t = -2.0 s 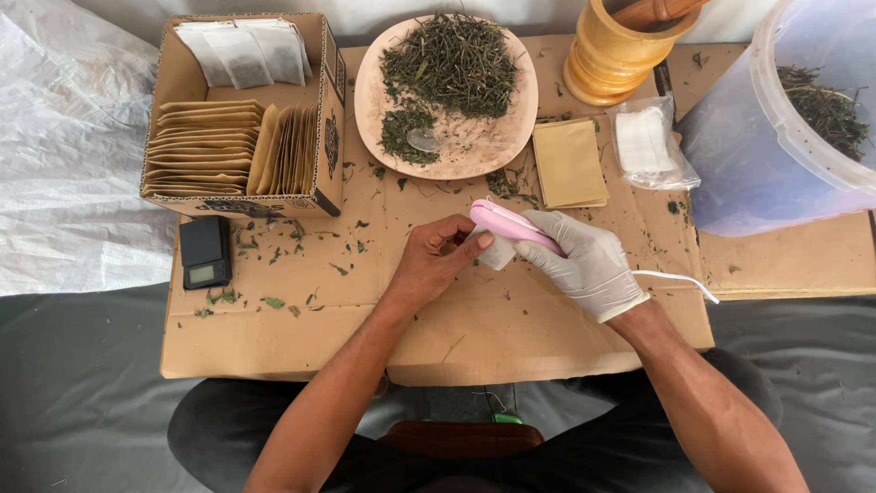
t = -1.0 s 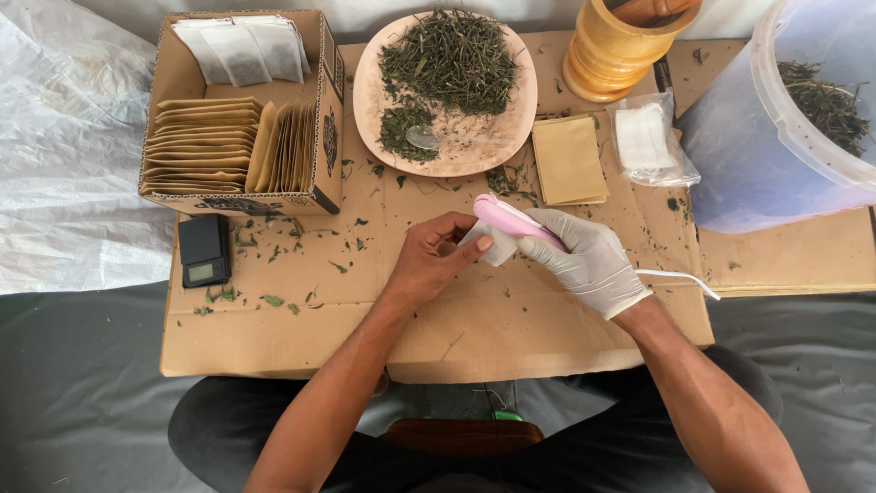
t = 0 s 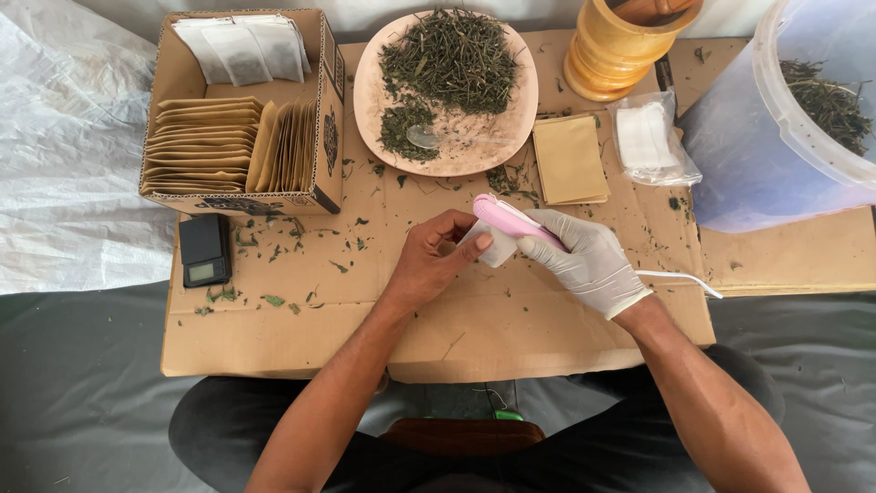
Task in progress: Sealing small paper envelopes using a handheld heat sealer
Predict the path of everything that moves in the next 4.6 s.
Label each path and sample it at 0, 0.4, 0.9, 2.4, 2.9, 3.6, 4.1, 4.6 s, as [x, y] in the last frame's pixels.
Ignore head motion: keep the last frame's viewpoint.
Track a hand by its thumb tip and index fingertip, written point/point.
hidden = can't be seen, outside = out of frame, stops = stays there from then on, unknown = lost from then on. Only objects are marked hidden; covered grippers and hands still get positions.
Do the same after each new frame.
pink handheld heat sealer: [527, 226] [527, 227] [524, 229] [522, 233] [521, 233] [532, 234] [524, 244] [522, 256]
small white tea bag: [493, 244] [493, 239] [492, 241] [491, 245] [489, 246] [433, 190] [442, 188] [434, 189]
left hand: [491, 238]/[491, 231] [492, 233]/[492, 235] [494, 238]/[493, 240] [491, 238]/[483, 244] [489, 238]/[485, 242] [430, 195]/[430, 196] [442, 193]/[439, 199] [429, 189]/[431, 194]
right hand: [516, 241]/[520, 213] [520, 241]/[524, 216] [515, 238]/[515, 218] [512, 235]/[511, 223] [510, 242]/[509, 221] [526, 247]/[527, 205] [513, 262]/[509, 211] [517, 269]/[521, 209]

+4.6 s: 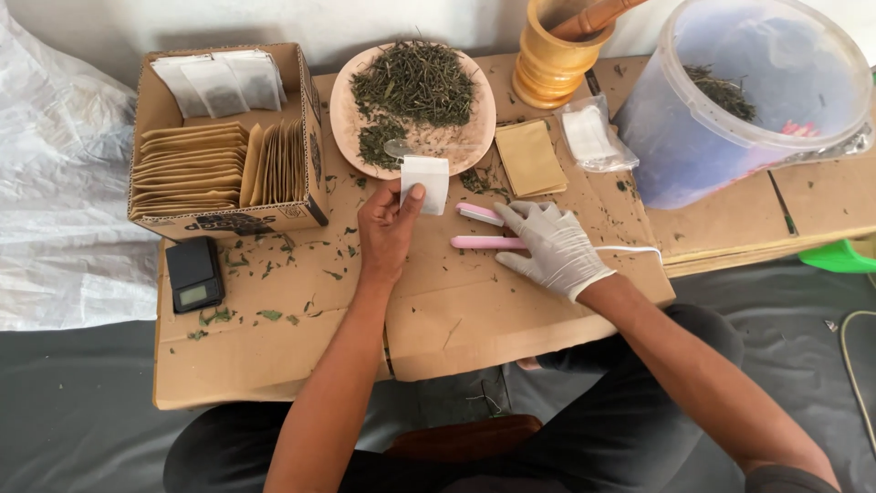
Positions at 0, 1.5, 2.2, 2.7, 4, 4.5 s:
small white tea bag: [424, 183] [427, 189] [459, 185] [474, 194] hidden [474, 238]
small brown paper envelope: [530, 157] [581, 105] [498, 157] [470, 199] [430, 210] [439, 204]
left hand: [420, 183]/[422, 189] [426, 187]/[424, 191] [453, 196]/[452, 181] [462, 204]/[464, 197] [430, 209]/[422, 221] [454, 190]/[427, 202]
right hand: [501, 257]/[498, 202] [620, 98]/[603, 96] [516, 130]/[506, 112] [508, 115]/[488, 80] [472, 190]/[477, 174] [451, 212]/[465, 206]

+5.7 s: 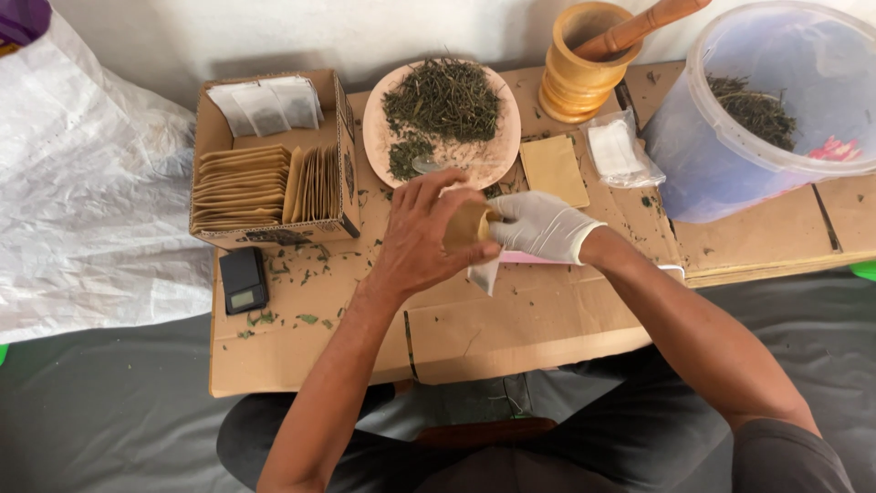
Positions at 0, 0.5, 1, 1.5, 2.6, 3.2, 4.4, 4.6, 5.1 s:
small white tea bag: [485, 273] [496, 290] [510, 293] [507, 280] [521, 207] [497, 219] [476, 218] [477, 219] [473, 228]
small brown paper envelope: [468, 226] [485, 243] [486, 248] [488, 245] [465, 244] [470, 247] [459, 240] stops
left hand: [499, 251]/[480, 194] [511, 286]/[504, 198] [515, 290]/[509, 200] [507, 274]/[504, 204] [494, 269]/[459, 215] [503, 279]/[463, 217] [495, 276]/[445, 211] [497, 267]/[445, 208] [495, 257]/[445, 209]
right hand: [487, 229]/[485, 226] [506, 248]/[502, 244] [511, 253]/[513, 256] [506, 253]/[509, 249] [529, 203]/[530, 182] [508, 211]/[498, 195] [484, 223]/[477, 211] [489, 217]/[478, 208] [478, 234]/[479, 227]

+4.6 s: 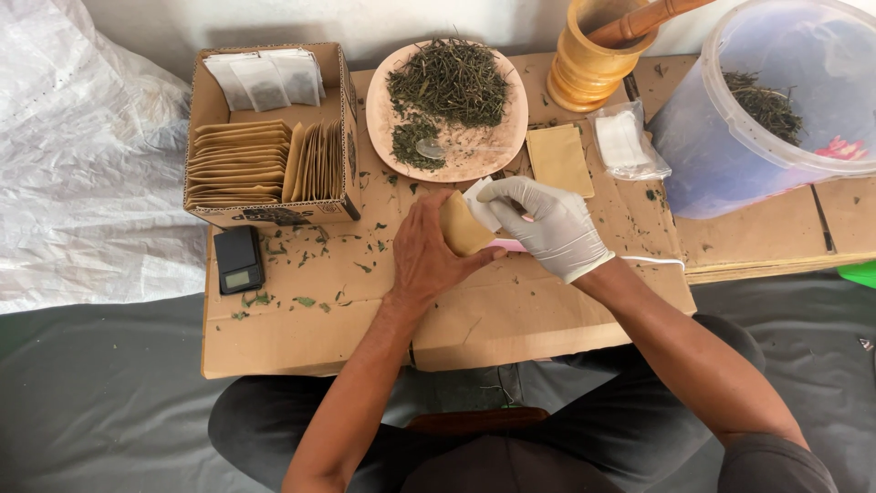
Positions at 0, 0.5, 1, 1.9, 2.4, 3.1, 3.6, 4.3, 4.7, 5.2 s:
small brown paper envelope: [464, 226] [463, 226] [464, 233] [463, 232] [458, 222] [454, 233] [460, 230] [453, 219] [450, 213] [466, 232]
left hand: [501, 254]/[450, 192] [500, 244]/[451, 192] [491, 241]/[454, 201] [500, 252]/[457, 204] [409, 198]/[457, 209] [422, 218]/[445, 207] [457, 233]/[468, 208] [451, 237]/[455, 206] [448, 234]/[453, 202] [442, 228]/[447, 212]
right hand: [495, 202]/[485, 192] [484, 220]/[485, 213] [478, 231]/[470, 221] [461, 239]/[462, 227] [478, 239]/[466, 223] [464, 253]/[443, 229] [475, 243]/[462, 228] [500, 208]/[497, 191] [485, 212]/[503, 170] [482, 226]/[496, 224]

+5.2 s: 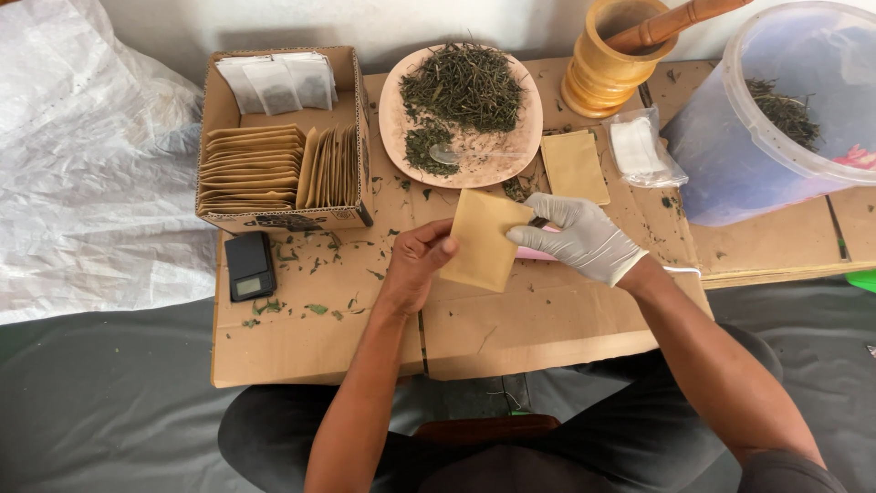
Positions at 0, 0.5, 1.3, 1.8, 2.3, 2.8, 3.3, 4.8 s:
small brown paper envelope: [485, 240] [481, 261] [483, 278] [488, 278] [486, 282] [491, 284] [486, 288] [493, 278]
left hand: [460, 237]/[465, 219] [487, 242]/[486, 234] [479, 243]/[483, 236] [473, 240]/[478, 231] [461, 242]/[463, 231] [462, 245]/[466, 238] [462, 241]/[469, 239] [483, 245]/[490, 244]
right hand: [502, 235]/[515, 232] [487, 264]/[494, 248] [487, 254]/[490, 255] [500, 250]/[499, 217] [502, 240]/[492, 223] [505, 241]/[492, 234] [507, 257]/[495, 243] [497, 242]/[502, 243]

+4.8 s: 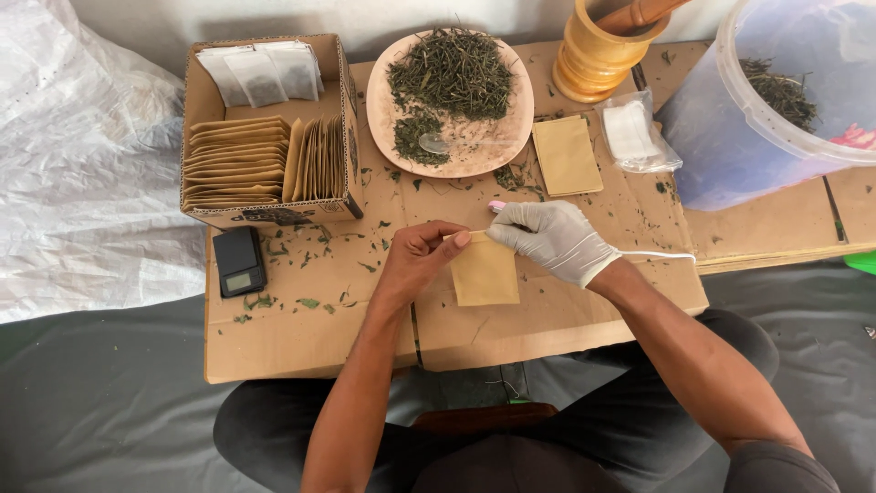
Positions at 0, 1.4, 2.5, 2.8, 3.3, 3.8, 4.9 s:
pink handheld heat sealer: [509, 214] [509, 214] [509, 214] [509, 214] [509, 214] [509, 214] [548, 232]
small brown paper envelope: [483, 268] [482, 257] [481, 265] [477, 260] [466, 267] [469, 244] [466, 237]
left hand: [472, 234]/[479, 233] [456, 220]/[470, 223] [460, 228]/[471, 231] [453, 226]/[465, 226] [464, 231]/[468, 218] [480, 238]/[475, 222] [472, 233]/[468, 225]
right hand: [487, 232]/[492, 232] [499, 223]/[497, 224] [474, 228]/[478, 224] [487, 228]/[488, 223] [483, 245]/[487, 229] [486, 213]/[489, 216] [538, 254]/[540, 209]

